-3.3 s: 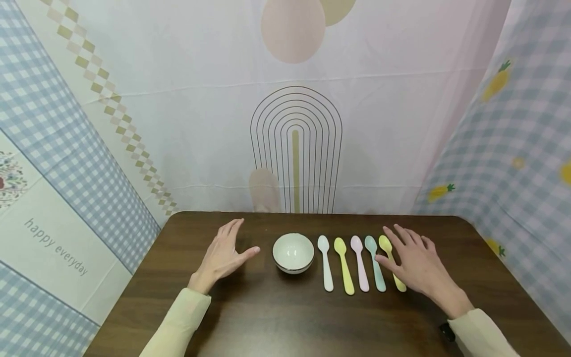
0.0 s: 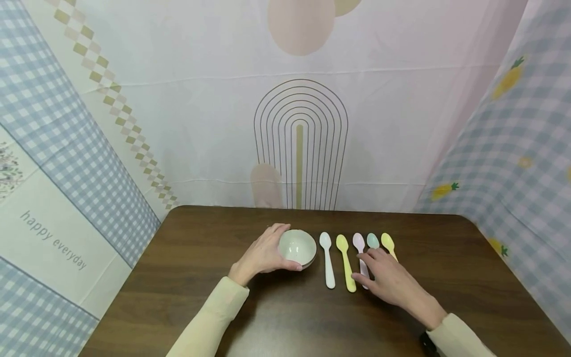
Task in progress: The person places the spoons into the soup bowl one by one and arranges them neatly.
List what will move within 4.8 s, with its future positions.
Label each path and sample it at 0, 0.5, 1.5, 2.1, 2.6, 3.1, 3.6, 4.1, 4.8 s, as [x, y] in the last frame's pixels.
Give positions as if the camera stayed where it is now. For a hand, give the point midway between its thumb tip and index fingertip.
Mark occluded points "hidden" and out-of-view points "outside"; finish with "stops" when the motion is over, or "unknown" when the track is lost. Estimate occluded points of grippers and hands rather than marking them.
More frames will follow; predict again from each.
right hand: [357, 266] [348, 275] [334, 276] [332, 277] [329, 277] [330, 277] [331, 275] [335, 272] [327, 276]

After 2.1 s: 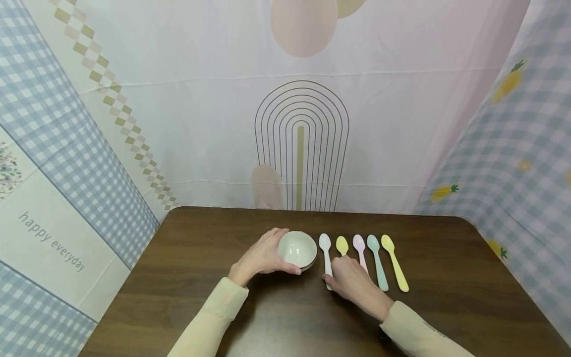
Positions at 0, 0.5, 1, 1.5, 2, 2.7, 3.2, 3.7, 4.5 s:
white plastic spoon: [327, 260] [326, 259] [324, 259] [324, 257] [327, 255] [320, 256] [312, 264] [309, 265] [306, 266]
right hand: [332, 279] [330, 279] [330, 279] [331, 277] [335, 274] [328, 278] [320, 285] [318, 284] [316, 282]

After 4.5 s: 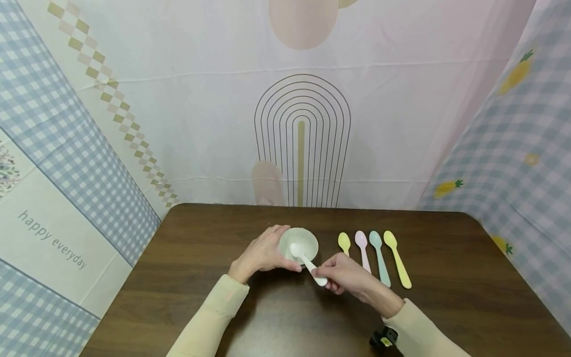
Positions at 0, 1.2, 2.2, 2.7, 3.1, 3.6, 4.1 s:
right hand: [318, 279] [315, 272] [315, 266] [319, 265] [326, 268] [335, 270] [346, 272]

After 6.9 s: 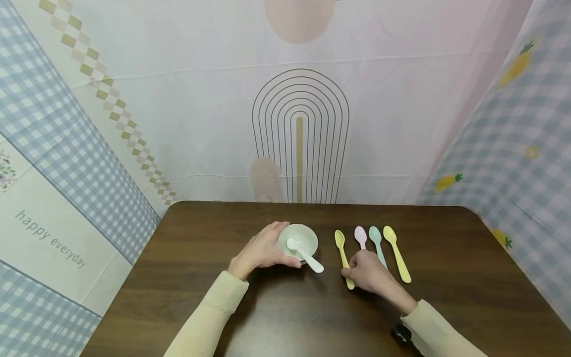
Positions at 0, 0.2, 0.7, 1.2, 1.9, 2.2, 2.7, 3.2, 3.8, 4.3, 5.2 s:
yellow plastic spoon: [344, 259] [345, 258] [344, 257] [341, 254] [333, 250] [329, 249] [322, 250] [316, 249] [311, 250] stops
right hand: [350, 273] [350, 274] [350, 271] [346, 270] [338, 265] [336, 263] [330, 263] [323, 261] [320, 260] [317, 258] [315, 260]

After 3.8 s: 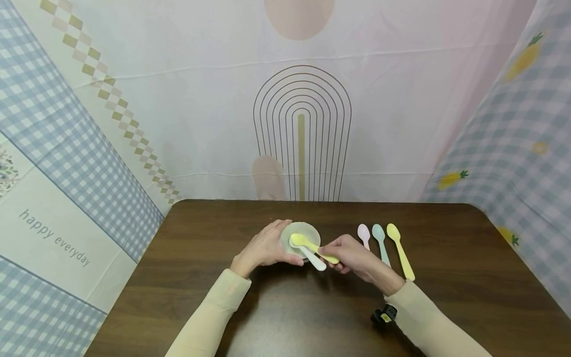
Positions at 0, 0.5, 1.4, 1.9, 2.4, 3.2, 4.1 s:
right hand: [323, 258] [321, 256] [318, 258] [321, 254] [334, 256] [354, 261] [370, 263]

